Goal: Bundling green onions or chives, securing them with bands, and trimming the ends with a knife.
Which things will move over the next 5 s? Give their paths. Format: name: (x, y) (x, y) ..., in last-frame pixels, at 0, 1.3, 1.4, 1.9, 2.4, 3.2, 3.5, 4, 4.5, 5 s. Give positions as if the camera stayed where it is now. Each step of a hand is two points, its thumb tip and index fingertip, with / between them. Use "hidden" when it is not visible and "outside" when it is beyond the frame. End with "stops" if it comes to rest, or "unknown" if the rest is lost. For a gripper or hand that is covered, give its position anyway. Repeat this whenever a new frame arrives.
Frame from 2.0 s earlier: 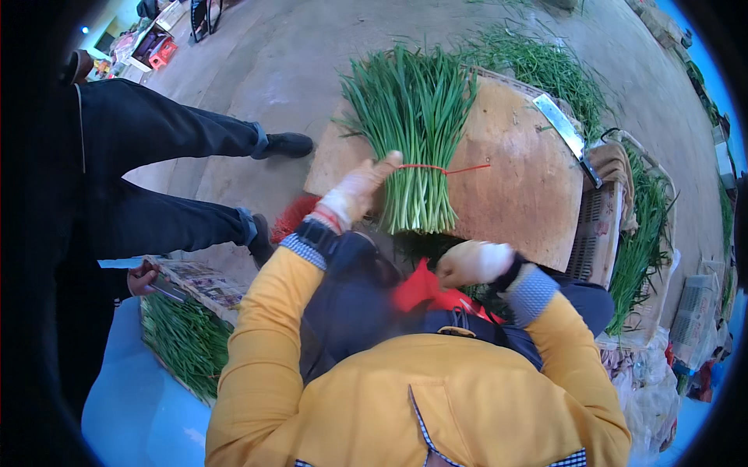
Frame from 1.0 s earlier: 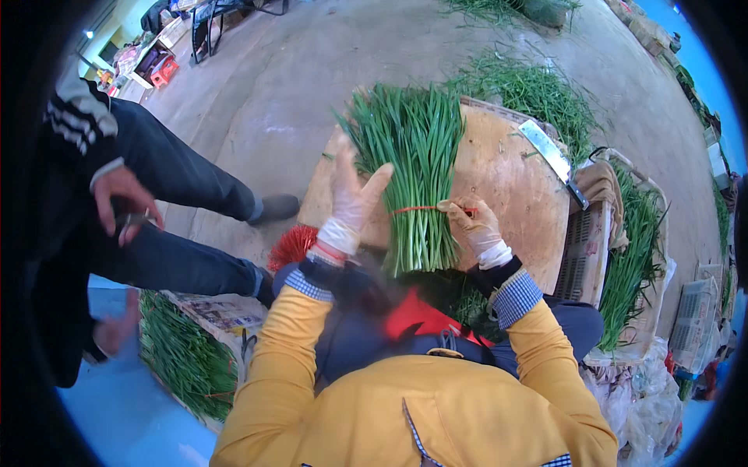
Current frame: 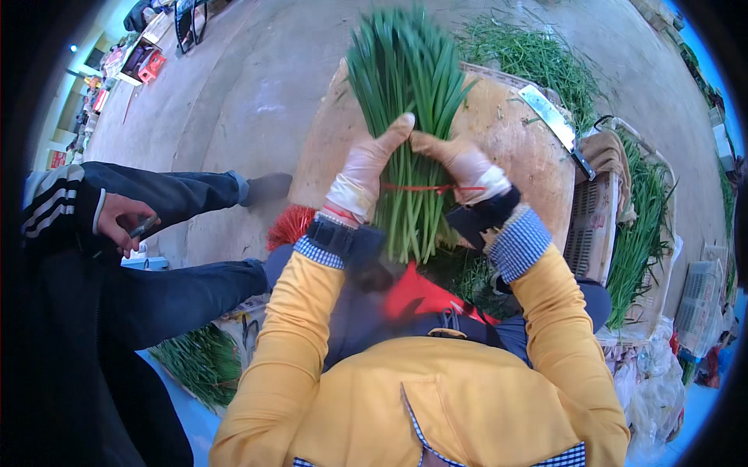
bundle of green chives with red tie: (410, 126) (426, 125) (424, 131) (430, 134) (423, 129) (415, 135) (404, 122) (392, 137) (400, 141) (402, 149)
left hand: (409, 122)/(409, 116) (426, 89)/(430, 94) (427, 97)/(429, 104) (435, 138)/(416, 70) (447, 190)/(476, 155) (452, 195)/(462, 177) (435, 184)/(446, 159) (437, 199)/(455, 177) (447, 197)/(459, 167) (367, 176)/(360, 161)
right hand: (414, 138)/(412, 126) (429, 86)/(422, 100) (426, 95)/(420, 110) (481, 196)/(478, 176) (477, 177)/(470, 172) (489, 197)/(485, 194) (441, 193)/(446, 191) (434, 197)/(428, 188) (471, 212)/(477, 215) (489, 199)/(496, 182)

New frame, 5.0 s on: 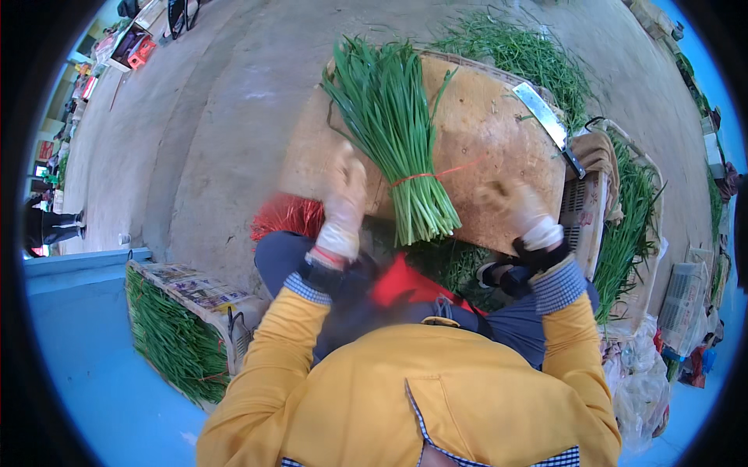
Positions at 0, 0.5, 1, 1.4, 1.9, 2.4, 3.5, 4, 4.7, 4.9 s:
bundle of green chives with red tie: (397, 138) (428, 128) (379, 109) (401, 155) (391, 149) (389, 140) (399, 164) (395, 159) (399, 158) (392, 158)
steel cleaver with black handle: (547, 123) (547, 123) (547, 123) (547, 123) (547, 123) (550, 117) (525, 180) (510, 193) (508, 165) (511, 180)
left hand: (361, 164)/(354, 148) (388, 167)/(403, 167) (437, 169)/(463, 162) (489, 246)/(478, 206) (438, 190)/(477, 135) (456, 183)/(465, 128) (468, 192)/(475, 152) (469, 192)/(475, 154) (474, 192)/(478, 161) (471, 192)/(477, 160)
right hand: (483, 191)/(490, 175) (460, 197)/(439, 187) (454, 170)/(436, 167) (569, 141)/(571, 141) (583, 112)/(582, 119) (549, 149)/(551, 129) (501, 230)/(509, 213) (489, 239)/(494, 236) (491, 206)/(495, 204) (495, 227)/(495, 226)

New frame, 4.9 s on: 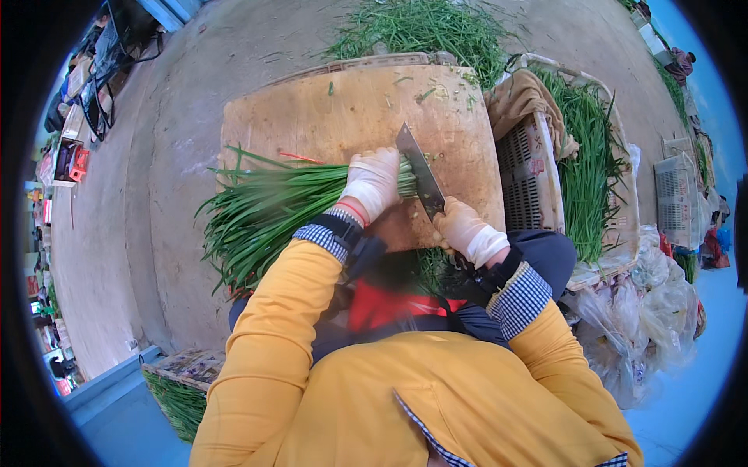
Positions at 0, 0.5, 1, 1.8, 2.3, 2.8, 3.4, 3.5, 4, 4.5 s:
bundle of green chives with red tie: (306, 198) (305, 195) (305, 209) (312, 210) (313, 209) (309, 216) (307, 217) (303, 217) (299, 214) (296, 203)
steel cleaver with black handle: (422, 175) (405, 150) (402, 144) (439, 107) (451, 157) (411, 187) (390, 172) (402, 157) (426, 138) (421, 130)
left hand: (396, 196)/(389, 162) (393, 189)/(387, 158) (386, 214)/(386, 171) (370, 241)/(369, 154) (379, 233)/(379, 175) (375, 223)/(365, 178) (374, 223)/(359, 175) (366, 219)/(355, 153) (334, 237)/(321, 174) (324, 226)/(331, 160)
right hand: (431, 223)/(434, 220) (418, 194)/(420, 194) (432, 160)/(431, 158) (453, 144)/(454, 136) (452, 204)/(447, 193) (416, 232)/(418, 228) (403, 216)/(404, 213) (427, 185)/(427, 181) (438, 169)/(436, 160) (551, 100)/(558, 98)

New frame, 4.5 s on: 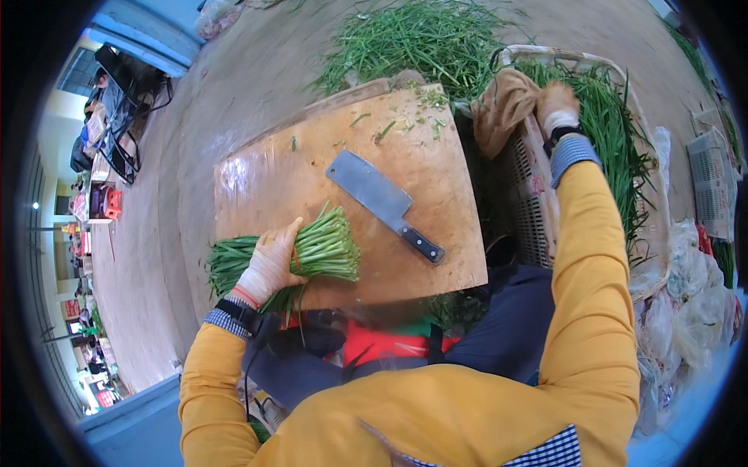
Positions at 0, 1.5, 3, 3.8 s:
bundle of green chives with red tie: (280, 257) (273, 261) (272, 260) (266, 263)
tan cloth rag: (507, 105) (377, 213) (372, 214) (393, 207)
right hand: (542, 94)/(551, 89) (345, 211)/(343, 203) (346, 221)/(325, 213) (387, 210)/(378, 186)

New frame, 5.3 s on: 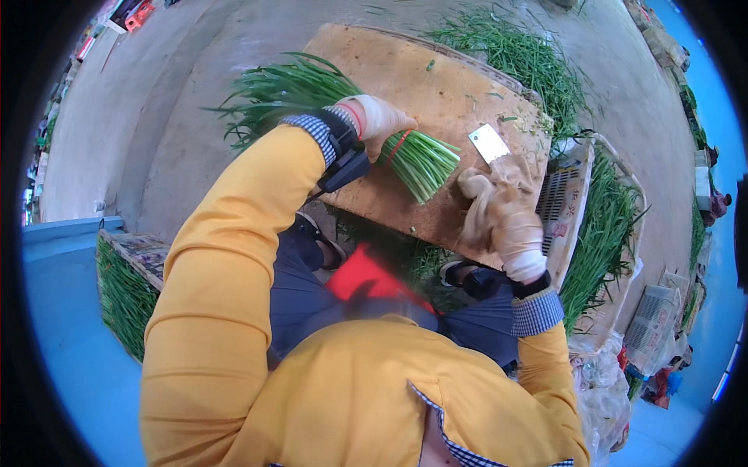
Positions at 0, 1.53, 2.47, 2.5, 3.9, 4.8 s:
tan cloth rag: (486, 201) (481, 207) (511, 164) (516, 159) (511, 149) (493, 185)
left hand: (368, 158)/(408, 133) (376, 157)/(409, 130) (375, 161)/(410, 131) (374, 161)/(410, 131) (387, 202)/(422, 125) (388, 170)/(423, 121)
right hand: (503, 204)/(496, 188) (475, 212)/(479, 178) (510, 164)/(510, 143) (516, 150)/(517, 120) (519, 158)/(543, 157) (473, 163)/(479, 152)

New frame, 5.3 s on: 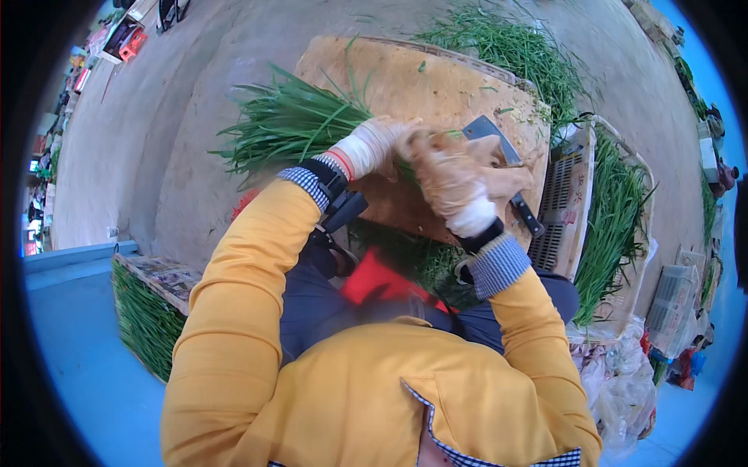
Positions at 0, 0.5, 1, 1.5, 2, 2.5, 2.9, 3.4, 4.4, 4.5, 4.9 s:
bundle of green chives with red tie: (333, 131) (340, 132) (344, 132) (346, 130) (344, 129) (358, 134) (356, 204) (372, 285) (395, 263) stops
tan cloth rag: (467, 166) (474, 175) (484, 177) (495, 192) (492, 187) (504, 187) (577, 265) (537, 222) (492, 201) (507, 185) (455, 222)
left hand: (391, 168)/(419, 124) (393, 172)/(414, 130) (392, 174)/(414, 131) (393, 170)/(413, 131) (390, 170)/(409, 128) (381, 166)/(405, 119) (354, 285)/(373, 179) (374, 314)/(419, 242) (371, 306)/(414, 247) (368, 311)/(405, 253) (397, 302)/(428, 230)
right hand: (425, 166)/(424, 147) (441, 174)/(435, 157) (453, 170)/(451, 157) (477, 182)/(479, 164) (464, 182)/(467, 164) (505, 152)/(500, 140) (607, 258)/(615, 221) (435, 291)/(423, 279) (477, 182)/(468, 174) (490, 181)/(480, 169) (456, 228)/(446, 208)

